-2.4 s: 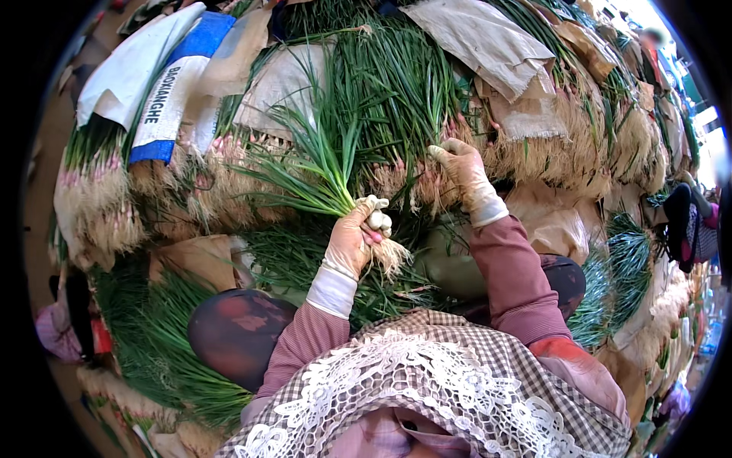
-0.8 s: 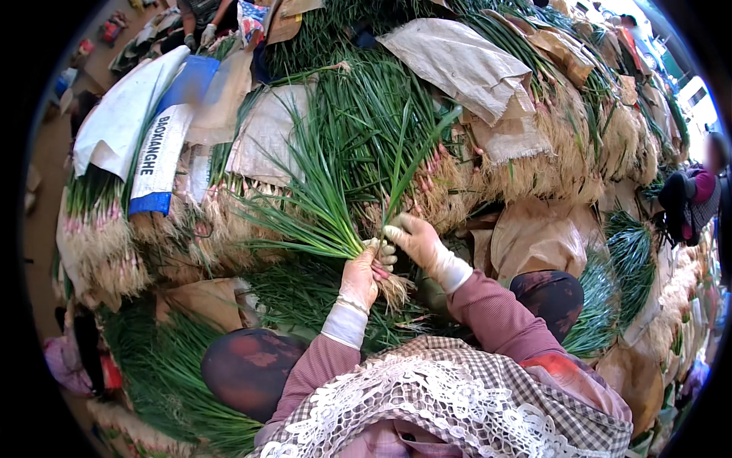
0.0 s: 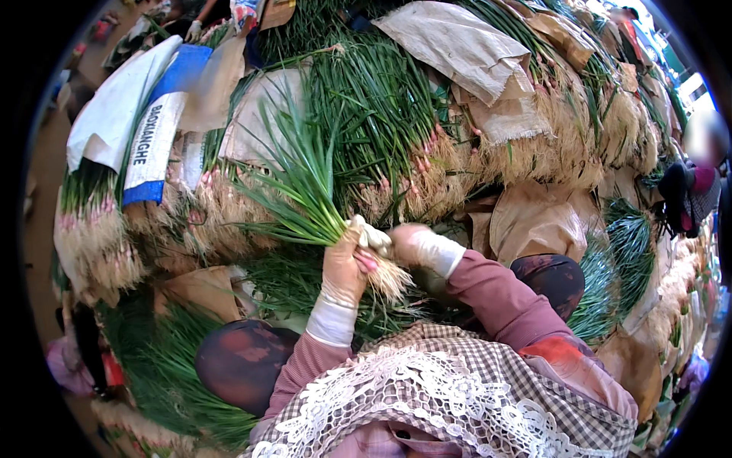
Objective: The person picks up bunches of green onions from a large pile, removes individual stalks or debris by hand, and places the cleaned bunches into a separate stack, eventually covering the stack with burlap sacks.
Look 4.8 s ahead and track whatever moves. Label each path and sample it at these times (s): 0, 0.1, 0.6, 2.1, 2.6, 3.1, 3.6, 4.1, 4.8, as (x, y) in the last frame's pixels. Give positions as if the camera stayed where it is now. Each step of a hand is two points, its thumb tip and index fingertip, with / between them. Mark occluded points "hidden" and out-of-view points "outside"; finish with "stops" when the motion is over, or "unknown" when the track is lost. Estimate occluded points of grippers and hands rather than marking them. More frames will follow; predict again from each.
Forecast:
large bunch of green onions: (320, 215) (323, 222) (331, 221) (318, 219) (297, 221) (289, 228) (298, 222) (301, 222) (300, 232)
left hand: (351, 219)/(362, 237) (363, 226)/(377, 228) (370, 230)/(382, 229) (357, 221)/(366, 222) (341, 221)/(352, 209) (326, 230)/(333, 222) (332, 227)/(344, 222) (335, 227)/(347, 221) (332, 235)/(344, 246)
right hand: (381, 236)/(391, 229) (409, 175)/(423, 174) (410, 176)/(418, 180) (459, 186)/(454, 171) (427, 162)/(436, 162) (383, 151)/(393, 152) (407, 184)/(420, 181) (410, 190)/(410, 187) (365, 210)/(364, 216)

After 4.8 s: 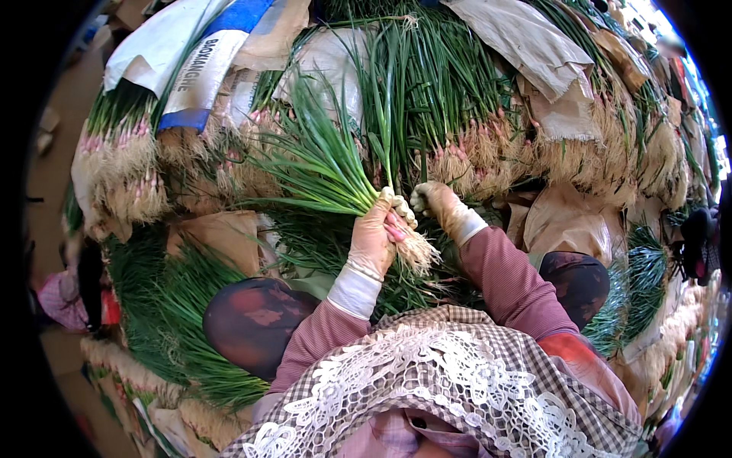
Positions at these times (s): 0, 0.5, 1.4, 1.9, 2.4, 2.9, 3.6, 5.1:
large bunch of green onions: (349, 185) (340, 197) (329, 201) (324, 203) (309, 200) (321, 202) (312, 204) (323, 200)
left hand: (381, 194)/(391, 207) (368, 205)/(380, 198) (362, 212)/(370, 220) (354, 214)/(364, 214) (343, 208)/(352, 207) (351, 213)/(359, 219) (343, 212)/(355, 201) (345, 212)/(358, 210)
right hand: (412, 178)/(409, 185) (380, 246)/(383, 245) (360, 195)/(364, 195) (386, 207)/(391, 212) (379, 165)/(386, 161) (367, 214)/(378, 214) (377, 215)/(383, 212) (369, 190)/(367, 193)

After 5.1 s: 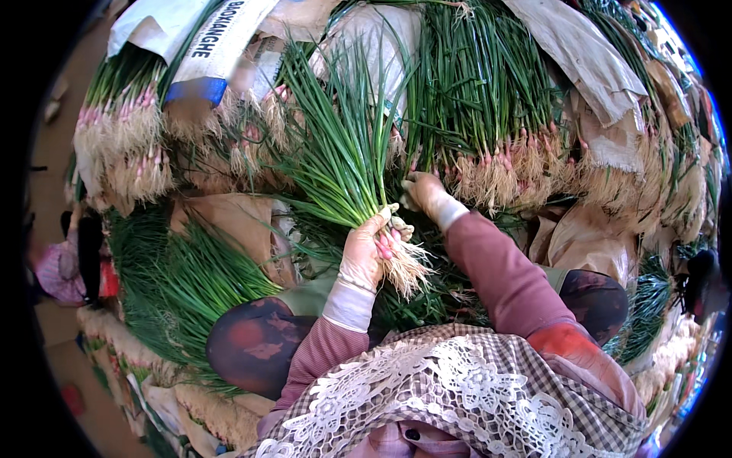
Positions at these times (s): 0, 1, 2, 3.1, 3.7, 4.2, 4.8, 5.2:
large bunch of green onions: (356, 194) (352, 186) (378, 192) (371, 188) (356, 183) (378, 188) (374, 193) (380, 194)
left hand: (379, 210)/(393, 208) (378, 204)/(396, 195) (402, 209)/(412, 211) (405, 204)/(413, 212) (396, 198)/(407, 199) (410, 205)/(421, 204) (407, 207)/(419, 212) (412, 214)/(418, 217)
right hand: (400, 183)/(397, 185) (455, 174)/(453, 168) (423, 223)/(421, 221) (428, 218)/(428, 205) (483, 151)/(482, 148) (466, 159)/(474, 157) (426, 225)/(432, 232) (420, 181)/(418, 172)

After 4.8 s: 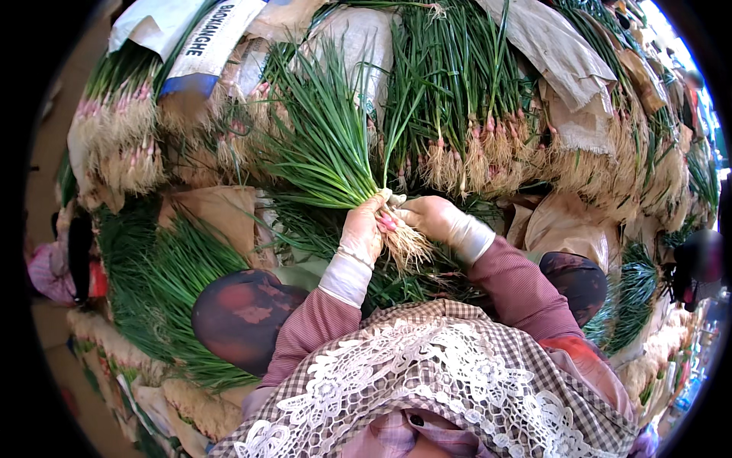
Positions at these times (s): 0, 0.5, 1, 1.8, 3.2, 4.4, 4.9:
right hand: (402, 209)/(409, 217) (397, 169)/(395, 161) (409, 203)/(411, 197) (406, 202)/(408, 196) (412, 216)/(414, 207) (381, 186)/(376, 186) (401, 221)/(402, 215)

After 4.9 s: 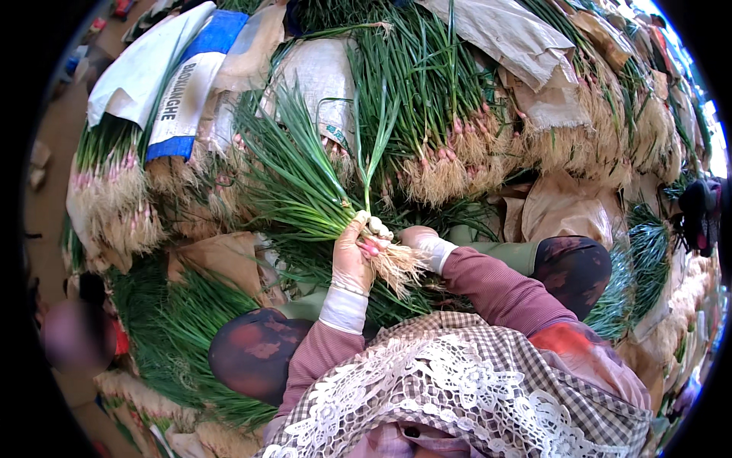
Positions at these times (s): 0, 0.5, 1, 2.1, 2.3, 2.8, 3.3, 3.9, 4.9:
large bunch of green onions: (327, 211) (332, 207) (332, 202) (339, 203) (351, 212) (390, 201) (684, 269) (570, 300) (622, 288)
left hand: (361, 213)/(368, 220) (356, 219)/(368, 222) (358, 216)/(368, 218) (365, 215)/(380, 213) (379, 220)/(390, 222) (416, 223)/(421, 221) (470, 233)/(471, 236) (387, 201)/(393, 203) (390, 202)/(403, 224)
right hand: (394, 239)/(394, 233) (372, 223)/(357, 210) (403, 211)/(404, 207) (379, 206)/(362, 191) (398, 219)/(390, 216) (403, 224)/(407, 185) (589, 179)/(593, 163) (548, 312)/(554, 322) (450, 126)/(458, 118)

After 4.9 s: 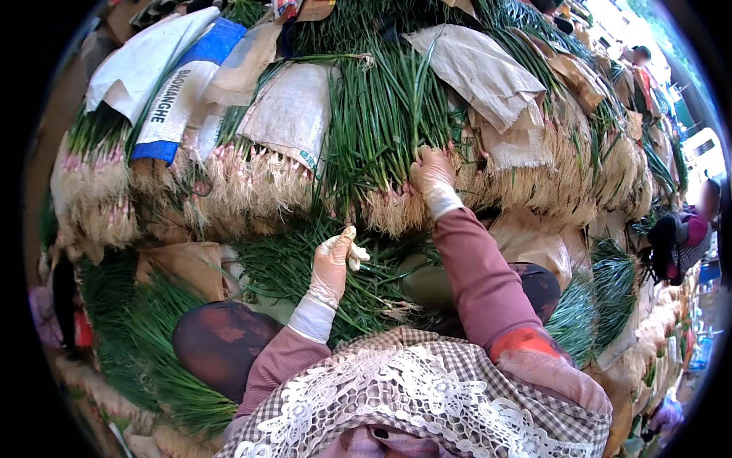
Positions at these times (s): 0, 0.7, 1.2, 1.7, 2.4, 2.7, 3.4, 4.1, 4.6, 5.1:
small bunch of green onions: hidden (302, 187) (356, 202) (358, 206) (368, 211) (371, 197) (307, 185) (288, 212) (302, 205) (330, 217)
single green onion stalk: (325, 57) (325, 57) (325, 57) (325, 57) (325, 57) (325, 57) (325, 57) (321, 57) (346, 128) (342, 189)
left hand: (348, 230)/(359, 251) (342, 219)/(361, 231) (370, 225)/(386, 233) (372, 226)/(396, 230) (372, 244)/(402, 255) (356, 241)/(387, 258) (328, 220)/(339, 246) (332, 236)/(350, 243) (342, 217)/(365, 223) (364, 230)/(378, 239)
right hand: (414, 161)/(424, 154) (454, 131)/(446, 139) (395, 222)/(385, 234) (397, 196)/(390, 203) (360, 235)/(346, 225) (357, 269)/(359, 260) (370, 247)/(380, 240) (369, 59)/(376, 56) (387, 178)/(392, 177) (365, 212)/(366, 227)

